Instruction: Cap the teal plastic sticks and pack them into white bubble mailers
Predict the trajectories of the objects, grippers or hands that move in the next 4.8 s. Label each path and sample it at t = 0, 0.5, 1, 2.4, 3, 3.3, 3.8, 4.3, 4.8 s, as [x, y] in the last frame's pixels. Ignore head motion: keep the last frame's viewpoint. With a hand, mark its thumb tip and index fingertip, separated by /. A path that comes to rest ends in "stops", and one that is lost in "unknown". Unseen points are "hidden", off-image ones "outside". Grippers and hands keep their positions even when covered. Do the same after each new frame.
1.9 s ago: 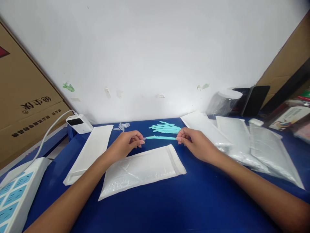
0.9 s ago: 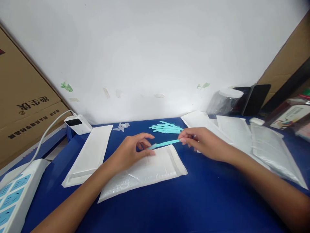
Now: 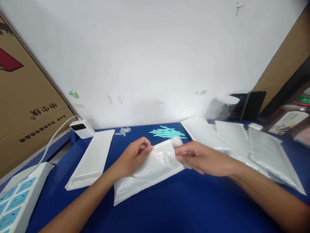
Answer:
white bubble mailer: [149, 170] [156, 145] [170, 181] [254, 152] [247, 155] stops
teal plastic stick: hidden hidden hidden hidden hidden hidden [168, 146] [163, 144] [164, 140]
clear plastic cap: hidden hidden hidden hidden hidden hidden [124, 140] [148, 144] [148, 142]
left hand: [154, 145]/[149, 152] [140, 133]/[142, 140] [171, 163]/[173, 156] [176, 172]/[177, 169] [117, 136]/[114, 134] [116, 137]/[119, 132] [125, 142]/[127, 139] [148, 145]/[148, 148] [147, 143]/[148, 144]
right hand: [174, 161]/[184, 172] [179, 141]/[178, 123] [181, 142]/[177, 134] [230, 104]/[232, 110] [196, 137]/[194, 134] [180, 148]/[174, 140] [180, 146]/[181, 150] [178, 143]/[178, 147] [175, 137]/[178, 141]

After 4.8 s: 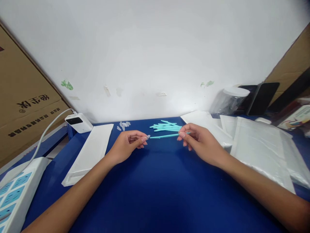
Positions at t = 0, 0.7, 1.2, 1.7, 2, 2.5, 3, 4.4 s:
teal plastic stick: [165, 136] [166, 136] [161, 149] [163, 155] stops
clear plastic cap: [148, 137] [152, 139] [147, 150] [148, 156] stops
teal plastic stick: hidden hidden hidden hidden [165, 132] [165, 143] [165, 141] [165, 140]
clear plastic cap: hidden hidden hidden hidden hidden [139, 145] [146, 141] [152, 142]
left hand: [148, 139]/[148, 140] [149, 140]/[150, 143] [149, 145]/[147, 150] [128, 133]/[130, 133] [136, 137]/[138, 136] [140, 139]/[136, 139] [146, 141]/[144, 143] [150, 140]/[150, 142]
right hand: [178, 133]/[181, 137] [177, 133]/[179, 136] [172, 147]/[172, 150] [175, 139]/[170, 135] [175, 138]/[171, 134] [177, 140]/[178, 143] [177, 136]/[177, 141] [174, 138]/[173, 138]

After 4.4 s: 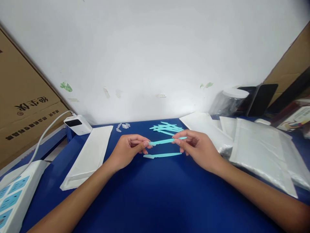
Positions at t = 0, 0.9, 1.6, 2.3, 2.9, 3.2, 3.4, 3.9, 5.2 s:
teal plastic stick: [166, 141] [164, 153] stops
clear plastic cap: [152, 144] [149, 155] stops
teal plastic stick: hidden hidden [162, 145] [162, 142] [162, 143] [163, 144] [163, 144] [163, 160] [163, 160]
clear plastic cap: hidden hidden [133, 140] [143, 142] [145, 143] [149, 145] [150, 146] [147, 161] [147, 161]
left hand: [150, 142]/[150, 143] [128, 134]/[125, 126] [132, 138]/[135, 130] [142, 141]/[140, 143] [144, 141]/[141, 143] [148, 145]/[145, 145] [149, 146]/[146, 147] [135, 133]/[131, 121] [148, 147]/[150, 147]
right hand: [174, 140]/[173, 140] [175, 140]/[169, 136] [175, 145]/[174, 147] [175, 139]/[176, 145] [175, 140]/[175, 145] [175, 140]/[174, 144] [175, 140]/[174, 144] [172, 145]/[170, 149] [173, 143]/[175, 147]

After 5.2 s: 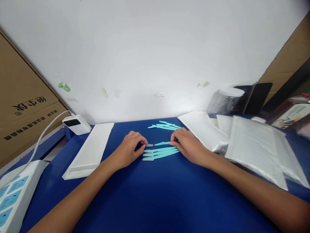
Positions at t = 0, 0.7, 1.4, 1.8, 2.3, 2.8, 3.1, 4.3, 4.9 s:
teal plastic stick: [166, 143] [166, 137] [168, 139] [168, 140] [171, 141] [171, 139] [173, 138] hidden [166, 151]
clear plastic cap: [149, 145] [147, 153] [147, 140] [151, 141] [153, 142] [151, 138] [150, 137] hidden [153, 154]
left hand: [146, 146]/[148, 146] [149, 153]/[146, 154] [147, 137]/[145, 137] [150, 138]/[148, 142] [152, 140]/[149, 145] [150, 136]/[148, 142] [149, 136]/[147, 141] [132, 137]/[130, 136] [141, 141]/[140, 140]
right hand: [171, 142]/[173, 145] [173, 137]/[175, 141] [172, 139]/[174, 142] [172, 141]/[171, 144] [172, 142]/[171, 144] [173, 141]/[173, 143] [174, 140]/[174, 142] [186, 128]/[178, 127] [180, 133]/[174, 134]

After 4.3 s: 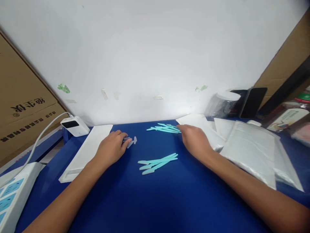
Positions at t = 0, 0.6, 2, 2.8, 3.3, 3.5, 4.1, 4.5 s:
teal plastic stick: hidden [160, 136] [158, 136] [158, 136] [159, 142] [158, 144] [159, 157] [159, 157]
clear plastic cap: hidden hidden [139, 135] [138, 132] [145, 140] [145, 145] [145, 164] [145, 164]
teal plastic stick: hidden hidden hidden hidden hidden [160, 139] [160, 141] [160, 149]
left hand: [131, 139]/[128, 138] [139, 142]/[139, 142] [141, 137]/[140, 133] [136, 132]/[137, 131] [144, 141]/[144, 139] [141, 138]/[142, 139] [144, 145]/[143, 146] [140, 142]/[143, 140]
right hand: [184, 130]/[176, 129] [178, 136]/[173, 136] [172, 140]/[175, 144] [174, 138]/[175, 142] [171, 142]/[172, 146] [171, 143]/[173, 148] [172, 142]/[171, 143] [171, 145]/[175, 149]

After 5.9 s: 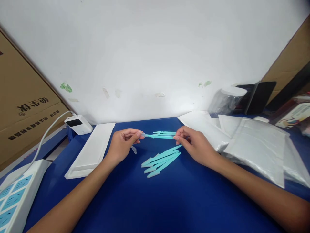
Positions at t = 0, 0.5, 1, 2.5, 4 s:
teal plastic stick: [161, 137] [162, 141] [163, 150] [163, 150] hidden
clear plastic cap: [144, 135] [150, 140] [148, 151] [148, 151] hidden
teal plastic stick: [164, 135] [164, 135] [164, 135] [165, 139] [160, 149]
clear plastic cap: [134, 150] [134, 150] [134, 151] [147, 137] [149, 151]
left hand: [143, 133]/[143, 134] [147, 138]/[148, 139] [135, 151]/[135, 150] [145, 138]/[146, 137] [131, 150]/[129, 145]
right hand: [175, 136]/[177, 140] [174, 139]/[175, 143] [174, 139]/[170, 139] [176, 138]/[179, 142] [172, 141]/[174, 146]

